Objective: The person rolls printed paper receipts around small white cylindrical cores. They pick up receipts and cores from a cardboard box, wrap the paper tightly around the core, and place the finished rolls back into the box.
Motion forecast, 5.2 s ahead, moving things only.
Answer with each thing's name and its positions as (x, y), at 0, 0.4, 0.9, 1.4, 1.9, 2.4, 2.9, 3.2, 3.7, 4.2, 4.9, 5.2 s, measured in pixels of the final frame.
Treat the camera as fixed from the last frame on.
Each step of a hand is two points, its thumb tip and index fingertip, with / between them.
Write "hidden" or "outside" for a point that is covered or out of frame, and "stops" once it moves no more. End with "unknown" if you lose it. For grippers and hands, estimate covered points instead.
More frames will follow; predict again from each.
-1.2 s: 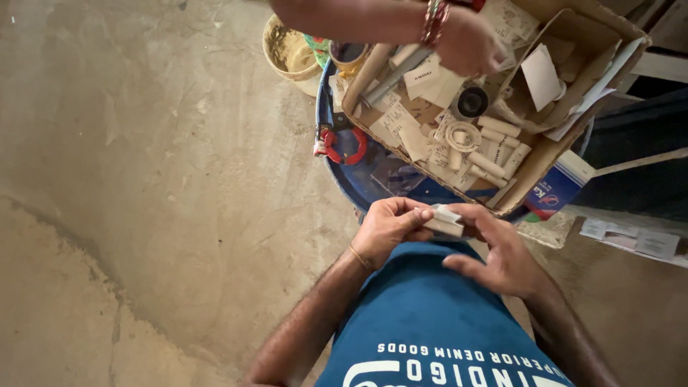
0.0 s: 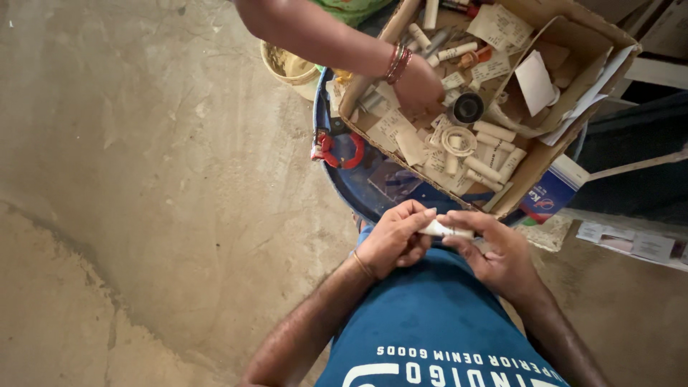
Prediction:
receipt-wrapped white core: (444, 229) (507, 185) (508, 152) (508, 152) (508, 152) (508, 152) (508, 152) (508, 152) (508, 152) (508, 152) hidden hidden
white tape ring: (459, 141) (459, 141) (459, 141) (459, 141) (496, 166) (483, 137) (470, 109) (439, 151) (367, 178) (359, 176) (363, 183) (366, 183)
black plastic spool: (467, 108) (467, 108) (467, 108) (467, 108) (467, 108) (467, 108) (467, 112) (416, 152) (368, 168) (369, 160) stops
small white paper roll: hidden hidden hidden hidden hidden hidden hidden hidden hidden (430, 132) (483, 117) (438, 135)
left hand: (427, 208)/(428, 221) (407, 191)/(415, 198) (445, 156)/(442, 146) (438, 147)/(431, 140) (390, 176)/(391, 169) (383, 187)/(383, 179) (370, 197)/(370, 191) (355, 201)/(353, 189) (346, 188)/(350, 177) (348, 193)/(348, 181) (356, 193)/(348, 180) (357, 191)/(350, 179)
right hand: (448, 242)/(452, 216) (526, 195)/(527, 185) (530, 190)/(537, 182) (485, 174)/(487, 148) (501, 170)/(502, 160) (486, 165)/(488, 154) (472, 127)/(464, 106) (426, 173)/(426, 163) (376, 200)/(365, 189) (428, 145)/(436, 124) (484, 112)/(490, 109) (440, 148)/(445, 125)

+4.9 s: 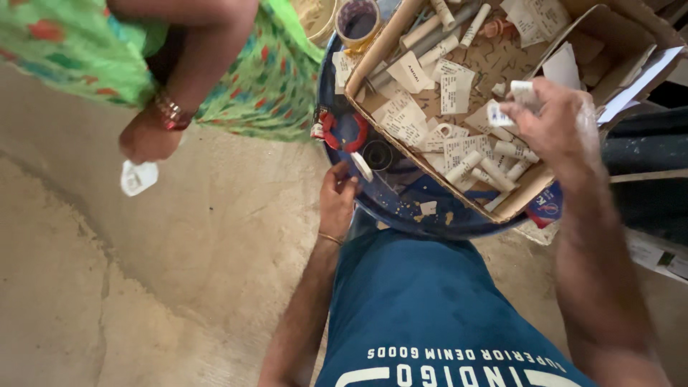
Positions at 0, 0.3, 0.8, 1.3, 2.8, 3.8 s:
small white paper roll: (500, 113) (447, 126) hidden hidden hidden hidden
left hand: (354, 178)/(347, 163) (355, 176)/(349, 163) (362, 180)/(351, 167) (349, 177)/(338, 165) (321, 205)/(309, 197) (326, 246)/(316, 241)
right hand: (502, 108)/(509, 104) (448, 141)/(457, 116) (480, 108)/(486, 108) (485, 108)/(491, 102) (426, 48)/(438, 23) (449, 104)/(452, 88)

